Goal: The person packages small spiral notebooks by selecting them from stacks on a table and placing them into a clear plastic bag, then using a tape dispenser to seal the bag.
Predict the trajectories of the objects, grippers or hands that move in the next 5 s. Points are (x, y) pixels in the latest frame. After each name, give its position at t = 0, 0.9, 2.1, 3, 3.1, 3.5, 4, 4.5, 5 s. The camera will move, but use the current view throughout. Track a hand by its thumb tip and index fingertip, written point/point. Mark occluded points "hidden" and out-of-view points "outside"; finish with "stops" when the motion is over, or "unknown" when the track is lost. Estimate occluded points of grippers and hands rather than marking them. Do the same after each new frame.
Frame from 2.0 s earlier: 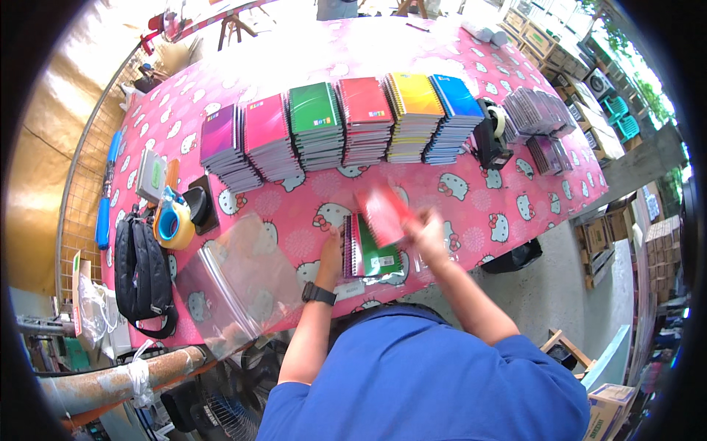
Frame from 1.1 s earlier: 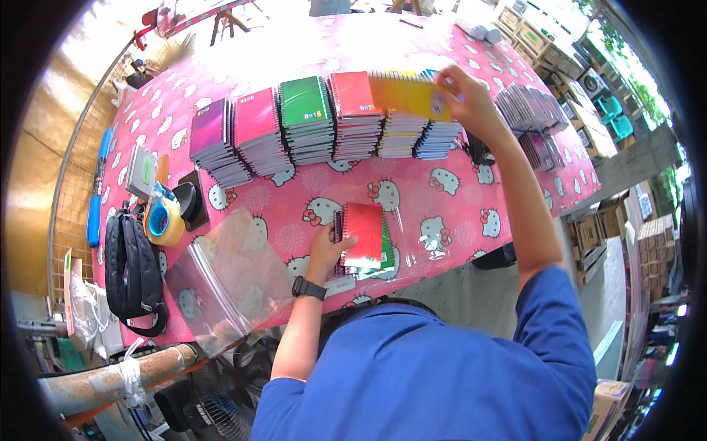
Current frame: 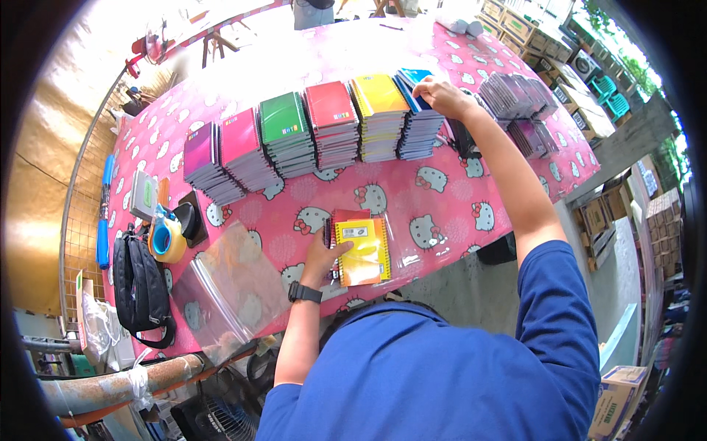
stack of small spiral notebooks: (358, 248) (360, 248) (358, 222) (359, 231) (359, 228) (358, 223) (352, 223) stops
yellow spiral notebook: (362, 251) (342, 237) hidden hidden hidden hidden hidden hidden hidden
blue spiral notebook: (418, 88) (364, 257) (366, 240) (362, 227) (361, 225) (360, 221) (355, 221) (361, 218) (353, 217)
clear plastic wrapper: (407, 243) (407, 243) (407, 243) (407, 243) (407, 243) (403, 243) (385, 234) (370, 223) (359, 233)
left hand: (351, 242)/(336, 228) (360, 250)/(335, 231) (354, 251)/(339, 215) (362, 249)/(341, 216) (364, 246)/(341, 215) (358, 215)/(347, 210) (340, 218)/(332, 221) (362, 229)/(349, 219) (348, 224)/(337, 215)
right hand: (419, 102)/(413, 94) (372, 237)/(382, 212) (384, 252)/(377, 198) (365, 250)/(366, 209) (365, 247)/(367, 206) (418, 221)/(428, 204) (398, 229)/(394, 210) (381, 233)/(381, 228) (359, 225)/(368, 206)

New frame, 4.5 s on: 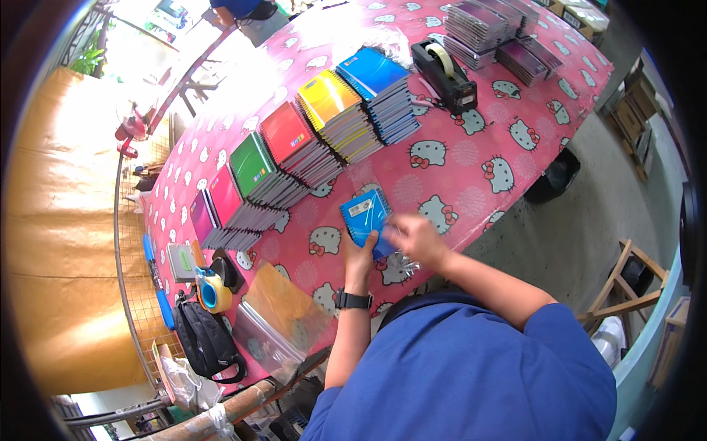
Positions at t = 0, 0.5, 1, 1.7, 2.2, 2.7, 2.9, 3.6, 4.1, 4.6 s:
stack of small spiral notebooks: (369, 223) (363, 223) (368, 216) (370, 218) (375, 213) (377, 215) (375, 216) (371, 219) (374, 217) (379, 212)
blue spiral notebook: (368, 222) (362, 223) (366, 215) (369, 218) (375, 213) (376, 214) (375, 216) (372, 218) (375, 216) (379, 212)
clear plastic wrapper: (378, 225) (368, 235) (367, 231) (369, 237) (372, 236) (377, 236) (374, 238) (363, 248) (359, 252) (360, 238)
left hand: (374, 230)/(361, 222) (359, 231)/(349, 222) (365, 222)/(351, 215) (357, 229)/(357, 218) (367, 216)/(345, 211) (369, 219)/(349, 214) (370, 219)/(349, 216) (348, 254)/(333, 247) (353, 260)/(343, 257) (354, 235)/(356, 228)
right hand: (389, 234)/(390, 226) (370, 228)/(376, 203) (373, 228)/(383, 187) (370, 222)/(356, 201) (374, 218)/(357, 195) (383, 210)/(379, 183) (379, 215)/(368, 188) (372, 219)/(359, 206) (372, 219)/(364, 214) (363, 216)/(370, 212)

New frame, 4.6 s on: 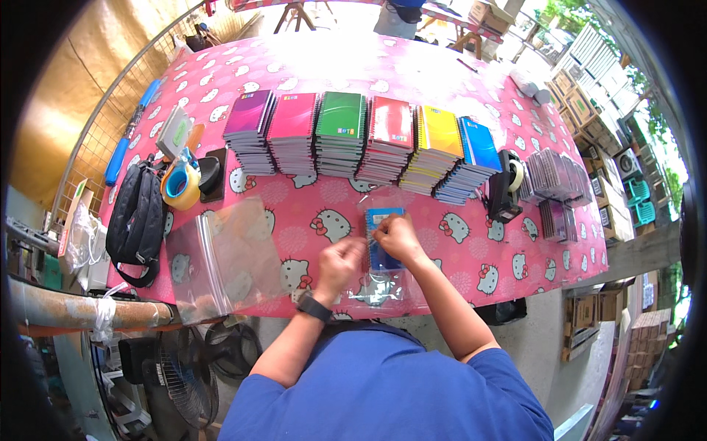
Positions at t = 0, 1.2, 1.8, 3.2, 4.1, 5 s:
stack of small spiral notebooks: (386, 238) (376, 242) (373, 241) (383, 239) (418, 249) (405, 246)
clear plastic wrapper: (379, 249) (377, 248) (374, 250) (384, 250) (418, 235) (405, 238)
left hand: (359, 241)/(359, 236) (370, 260)/(371, 227) (378, 259)/(377, 219) (359, 250)/(346, 230) (400, 268)/(404, 252) (366, 280)/(395, 252)
right hand: (372, 232)/(378, 232) (375, 276)/(379, 219) (496, 209)/(511, 198) (408, 261)/(410, 241) (427, 281)/(428, 256) (415, 297)/(394, 267)

